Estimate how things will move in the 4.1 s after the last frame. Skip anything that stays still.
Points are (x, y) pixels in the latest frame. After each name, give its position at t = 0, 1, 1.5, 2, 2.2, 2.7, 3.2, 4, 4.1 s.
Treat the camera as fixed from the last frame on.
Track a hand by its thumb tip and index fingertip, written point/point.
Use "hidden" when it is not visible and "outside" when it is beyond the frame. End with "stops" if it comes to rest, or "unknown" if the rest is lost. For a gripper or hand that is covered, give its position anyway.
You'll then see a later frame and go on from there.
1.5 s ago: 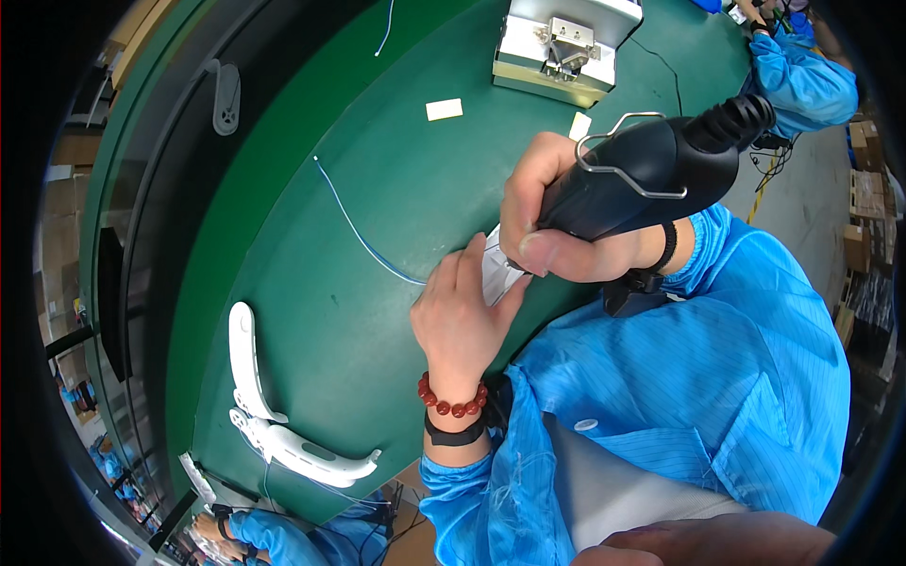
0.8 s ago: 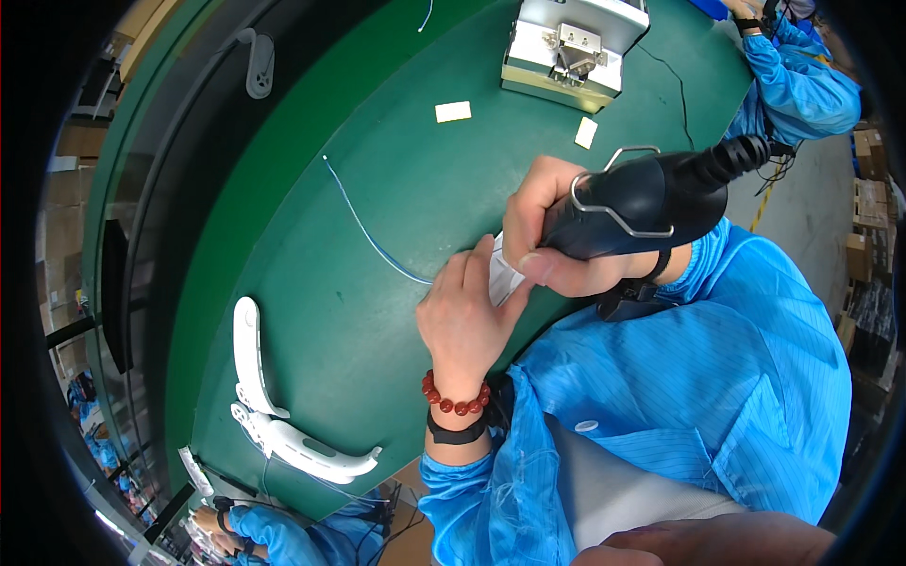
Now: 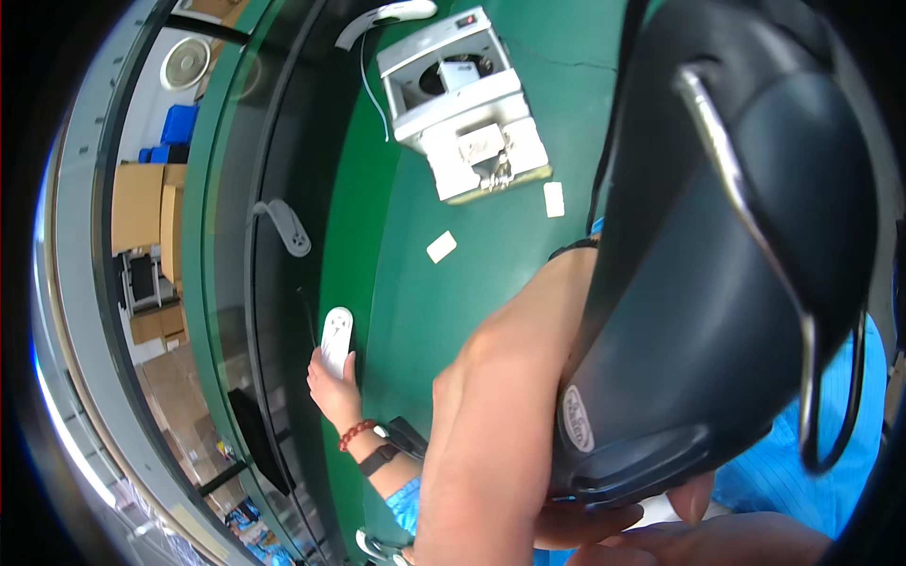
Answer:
black electric screwdriver: (715, 255) (629, 115) (697, 264) (593, 262) (578, 213) (479, 40) (467, 50) stops
curved white plastic shell with wire: (335, 344) (328, 295) stops
curved white plastic shell with wire: (286, 226) (250, 257) (456, 522) (542, 365) stops
left hand: (345, 352)/(320, 350) (266, 297)/(263, 294) (409, 553)/(400, 531) (565, 338)/(537, 320) (567, 378)/(518, 352) (559, 373)/(513, 361) (555, 375)/(510, 364) stops
right hand: (701, 516)/(570, 564) (708, 367)/(567, 358) (595, 428)/(581, 384) (580, 338)/(542, 292) (566, 287)/(543, 252) (415, 94)/(428, 94) (413, 107)/(423, 103) (412, 93)/(427, 101) (411, 93)/(426, 101)

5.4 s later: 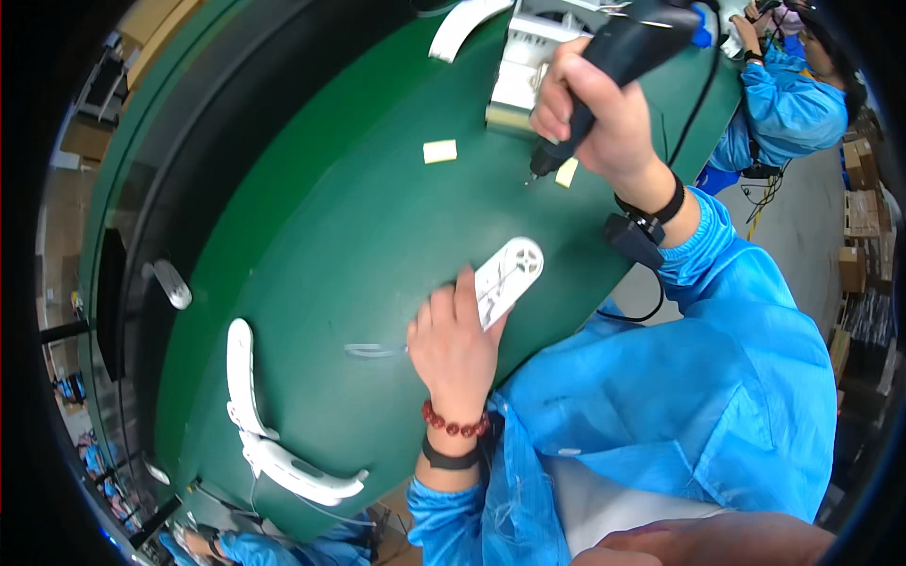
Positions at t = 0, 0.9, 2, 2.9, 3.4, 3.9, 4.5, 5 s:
black electric screwdriver: (620, 67) (593, 155) (586, 160) (577, 147) (652, 77) (626, 23) (617, 23) (616, 70)
left hand: (499, 315)/(463, 275) (512, 308)/(464, 272) (510, 304)/(456, 279) stops
right hand: (563, 62)/(558, 81) (516, 193)/(515, 185) (502, 216)/(506, 194) (497, 202)/(499, 183) (604, 91)/(566, 96) (580, 18)/(578, 24) (570, 17)/(568, 28) (571, 63)/(566, 80)

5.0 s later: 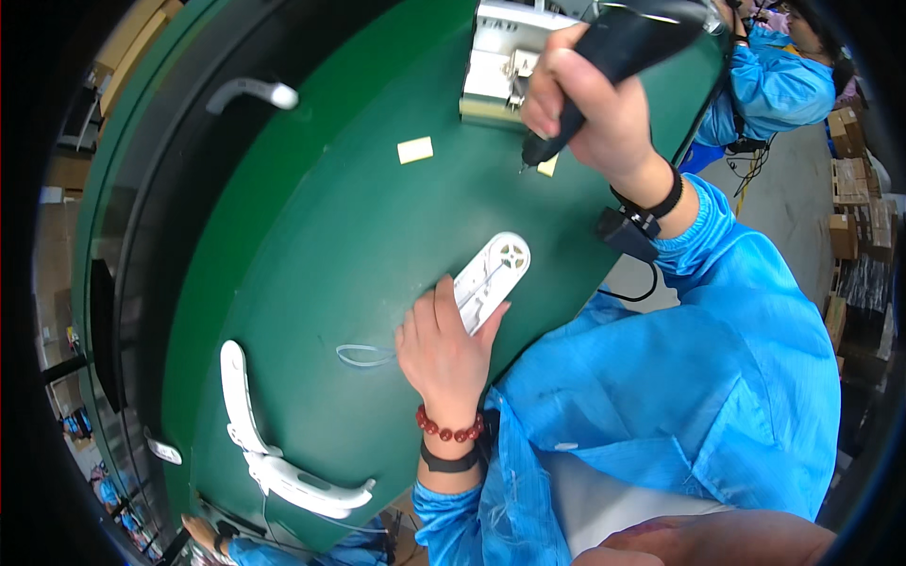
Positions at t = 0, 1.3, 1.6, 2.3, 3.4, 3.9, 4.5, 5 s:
black electric screwdriver: (612, 59) (659, 245) (654, 241) (660, 207) (594, 7) (634, 206) (584, 235) (605, 243)
right hand: (559, 52)/(553, 71) (557, 315)/(553, 268) (555, 313)/(549, 263) (564, 296)/(557, 239) outside/(549, 25) (541, 280)/(520, 236) (532, 306)/(496, 249) (511, 313)/(503, 270)

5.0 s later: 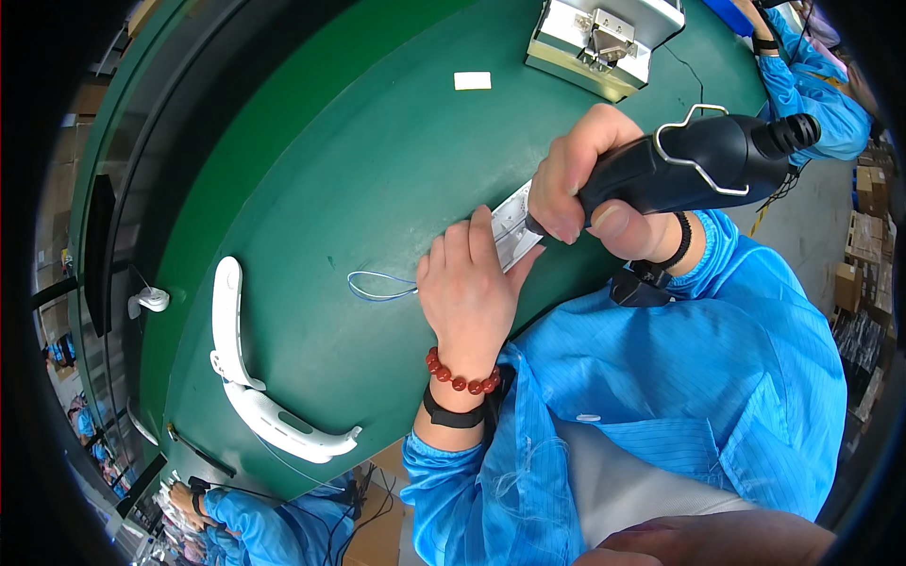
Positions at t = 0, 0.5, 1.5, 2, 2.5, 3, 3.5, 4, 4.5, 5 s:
black electric screwdriver: (679, 167) (690, 175) (764, 193) (746, 190) (700, 178) (636, 179) (714, 224) (702, 267) (691, 262) (656, 218)
curved white plastic shell with wire: (507, 235) (507, 234) (500, 233) (494, 233) (470, 219) (459, 228) (474, 236) (474, 236) (474, 236) (471, 252)
left hand: (532, 249)/(482, 210) (534, 251)/(484, 210) (515, 271)/(508, 263) (518, 262)/(485, 221) (462, 252)/(440, 213) (468, 265)/(431, 228) (504, 279)/(492, 263) (489, 285)/(485, 280) (493, 280)/(469, 249) (489, 272)/(453, 236)
right hand: (579, 222)/(571, 182) (586, 237)/(574, 183) (831, 231)/(748, 183) (692, 229)/(651, 175) (615, 216)/(605, 183) (568, 224)/(546, 193) (698, 273)/(624, 222) (648, 324)/(599, 259) (583, 324)/(575, 253) (563, 276)/(540, 207)

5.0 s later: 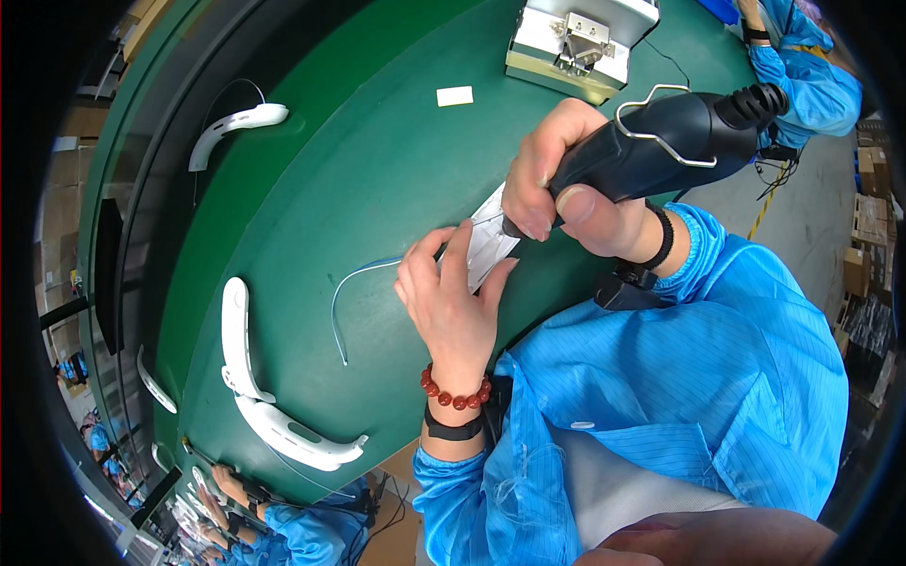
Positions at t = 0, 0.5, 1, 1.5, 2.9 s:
black electric screwdriver: (648, 150) (609, 210) (606, 215) (590, 212) (660, 408)
curved white plastic shell with wire: (484, 243) (467, 264) (463, 267) (464, 272) (326, 72)
left hand: (503, 262)/(466, 224) (486, 280)/(449, 247) (485, 283)/(445, 250) (486, 288)/(444, 243) (344, 85)/(324, 76)
right hand: (570, 205)/(543, 162) (522, 272)/(508, 215) (495, 288)/(491, 223) (480, 302)/(484, 226) (800, 520)/(810, 537)

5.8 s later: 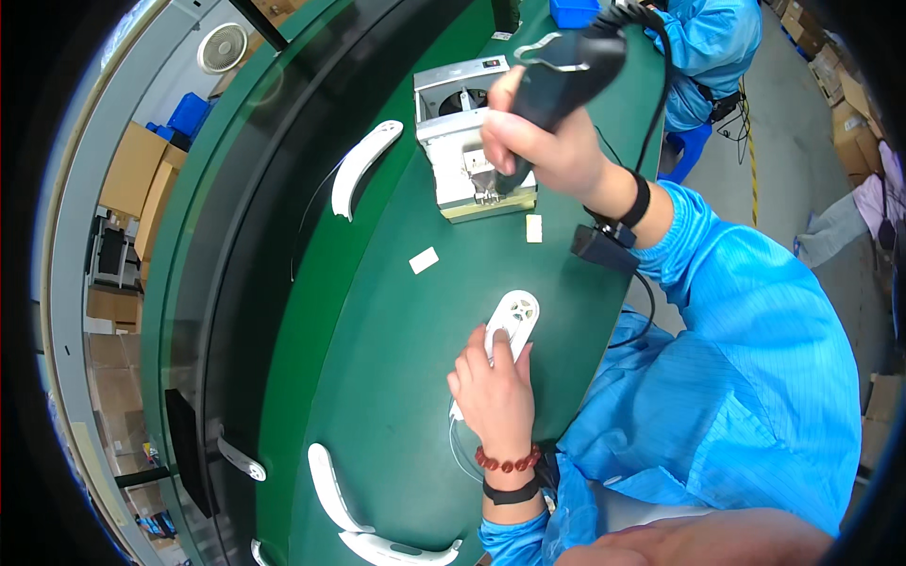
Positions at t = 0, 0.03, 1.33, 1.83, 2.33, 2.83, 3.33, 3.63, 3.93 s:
black electric screwdriver: (555, 88) (544, 82) hidden hidden hidden (518, 232) (493, 228) stops
left hand: (520, 356)/(489, 341) (524, 353)/(493, 337) (532, 326)/(482, 319) (526, 313)/(480, 308) (533, 328)/(492, 322) (522, 355)/(473, 340) stops
right hand: (489, 134)/(502, 139) (476, 120)/(489, 129) unknown

